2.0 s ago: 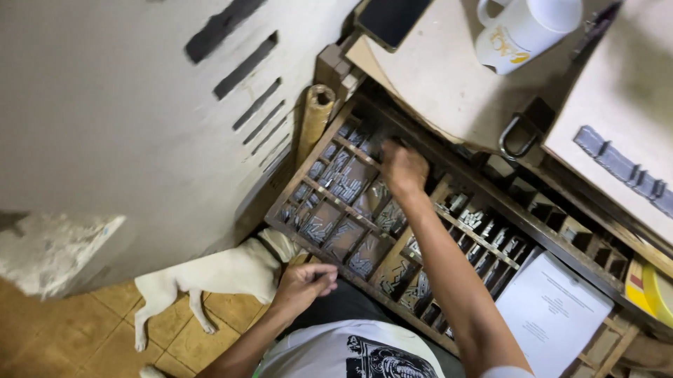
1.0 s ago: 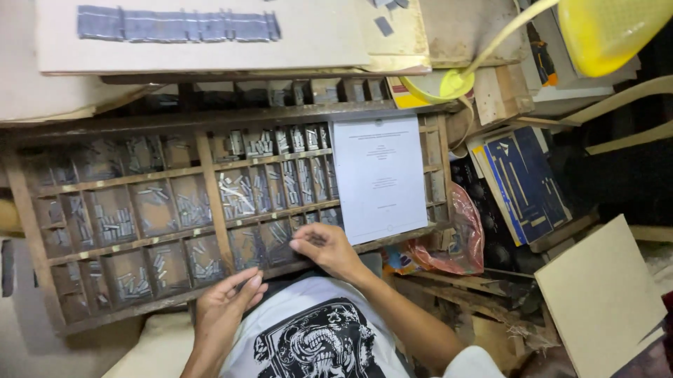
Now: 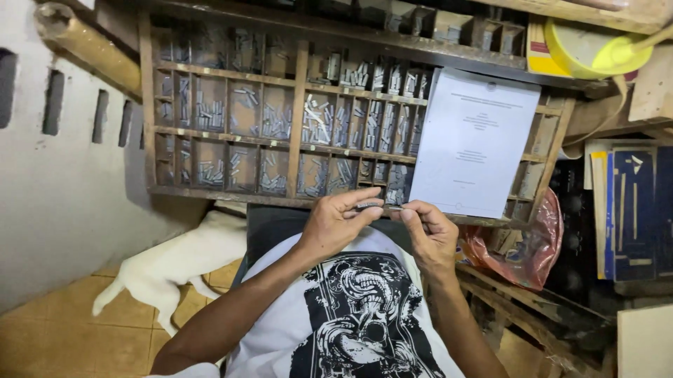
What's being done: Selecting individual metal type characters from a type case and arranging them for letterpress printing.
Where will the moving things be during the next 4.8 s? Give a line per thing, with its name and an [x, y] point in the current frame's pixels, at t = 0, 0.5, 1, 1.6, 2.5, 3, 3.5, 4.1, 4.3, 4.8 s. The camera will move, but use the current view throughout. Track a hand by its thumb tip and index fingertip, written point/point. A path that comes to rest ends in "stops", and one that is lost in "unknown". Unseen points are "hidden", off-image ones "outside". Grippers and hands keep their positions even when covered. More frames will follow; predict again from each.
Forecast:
short row of metal type: [368, 204] [365, 202] [359, 205] [353, 207] outside outside outside outside outside outside
single metal type piece: [395, 209] [380, 204] hidden hidden hidden hidden hidden hidden hidden hidden
left hand: [381, 210]/[379, 186] [378, 207]/[379, 183] [368, 218]/[366, 189] [360, 216]/[357, 208] [305, 186]/[290, 147] [293, 184]/[283, 152] [214, 54]/[194, 4] outside outside outside
right hand: [402, 208]/[401, 206] [379, 207]/[374, 211] [373, 210]/[367, 203] [355, 213]/[349, 211] outside outside outside outside outside outside

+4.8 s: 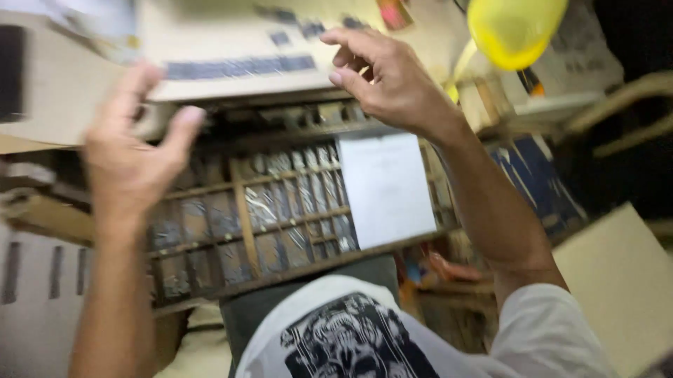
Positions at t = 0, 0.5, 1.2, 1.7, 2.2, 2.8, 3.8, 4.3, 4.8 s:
printed white paper sheet: [386, 190] [386, 190] [382, 175] [378, 159] [376, 160] [378, 161] [380, 178] stops
thin metal type piece: hidden hidden hidden hidden hidden hidden [413, 229] [406, 234] [398, 234]
left hand: [192, 111]/[157, 66] [284, 217]/[276, 200] [357, 223]/[361, 206] [356, 195]/[353, 195] [355, 193]/[354, 194] [351, 200]/[349, 200] [405, 241]/[411, 230] [396, 237]/[403, 228] [392, 237]/[397, 231]
right hand: [334, 75]/[322, 37] [440, 234]/[434, 229] [436, 232]/[430, 226] [428, 225]/[426, 226] [428, 226]/[426, 225] [431, 223]/[432, 225] [423, 227]/[421, 221] [409, 240]/[408, 232] [396, 239]/[399, 232]

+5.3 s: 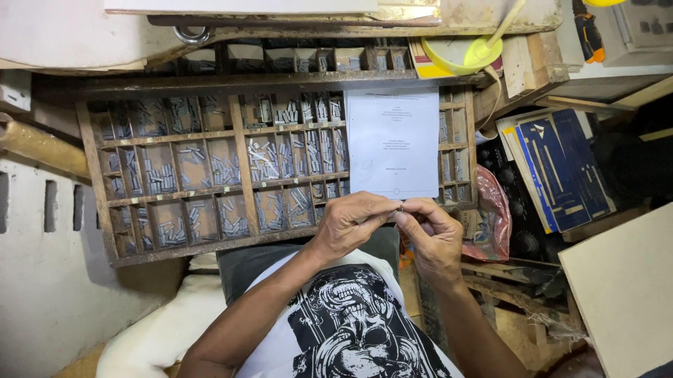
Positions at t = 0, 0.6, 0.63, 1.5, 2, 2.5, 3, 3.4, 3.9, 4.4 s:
thin metal type piece: [399, 209] [395, 205] [396, 203] [425, 89] [428, 99] [389, 149] [419, 126] [374, 10] outside hidden
left hand: [394, 211]/[400, 203] [390, 205]/[397, 198] [390, 202]/[397, 195] [418, 91]/[429, 81] [416, 99]/[429, 93] [374, 157]/[386, 148] [240, 208]/[234, 191] [242, 215]/[241, 195] [243, 212]/[241, 192] [136, 127]/[119, 98]
right hand: [398, 214]/[402, 206] [393, 210]/[398, 203] [394, 207]/[399, 200] [420, 98]/[425, 90] [424, 108]/[428, 99] [395, 152]/[395, 145] [435, 134]/[447, 124] [388, 19]/[399, 4] outside outside

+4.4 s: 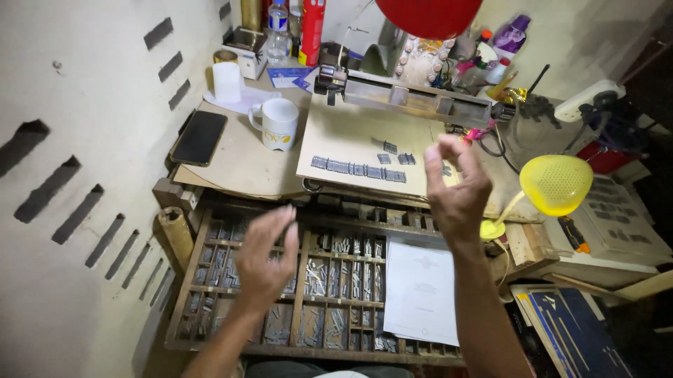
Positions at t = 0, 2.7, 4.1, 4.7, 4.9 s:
right hand: [434, 150]/[435, 139] [423, 275]/[421, 267] [428, 337]/[426, 343] [466, 336]/[462, 336] [500, 329]/[502, 328]

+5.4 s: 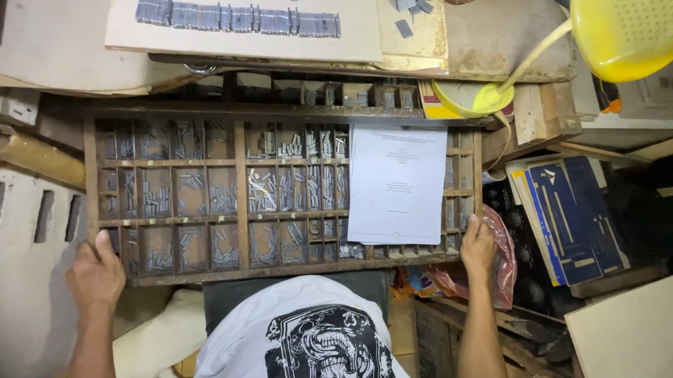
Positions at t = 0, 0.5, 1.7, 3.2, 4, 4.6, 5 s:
left hand: [100, 234]/[100, 261] [103, 237]/[104, 254] [108, 239]/[103, 244] stops
right hand: [476, 215]/[468, 236] [477, 216]/[469, 239] [416, 105]/[418, 90] outside outside outside outside

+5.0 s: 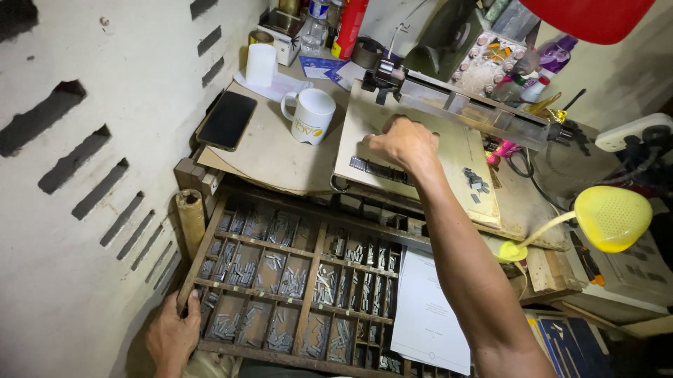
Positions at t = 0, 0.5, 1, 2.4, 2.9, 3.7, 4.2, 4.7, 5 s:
small block of metal type: [368, 142] [383, 147] [383, 147] [383, 147] [383, 147] hidden hidden hidden hidden
left hand: [192, 293]/[182, 296] [192, 294]/[179, 307] [188, 294]/[176, 312] [182, 293]/[167, 315] [188, 295]/[173, 311] [187, 296]/[168, 313] [185, 297]/[172, 313] [183, 297]/[171, 316] [182, 296]/[170, 318]
right hand: [373, 141]/[385, 147] [493, 222]/[488, 226] [471, 345]/[468, 346] [471, 347]/[466, 350] unknown

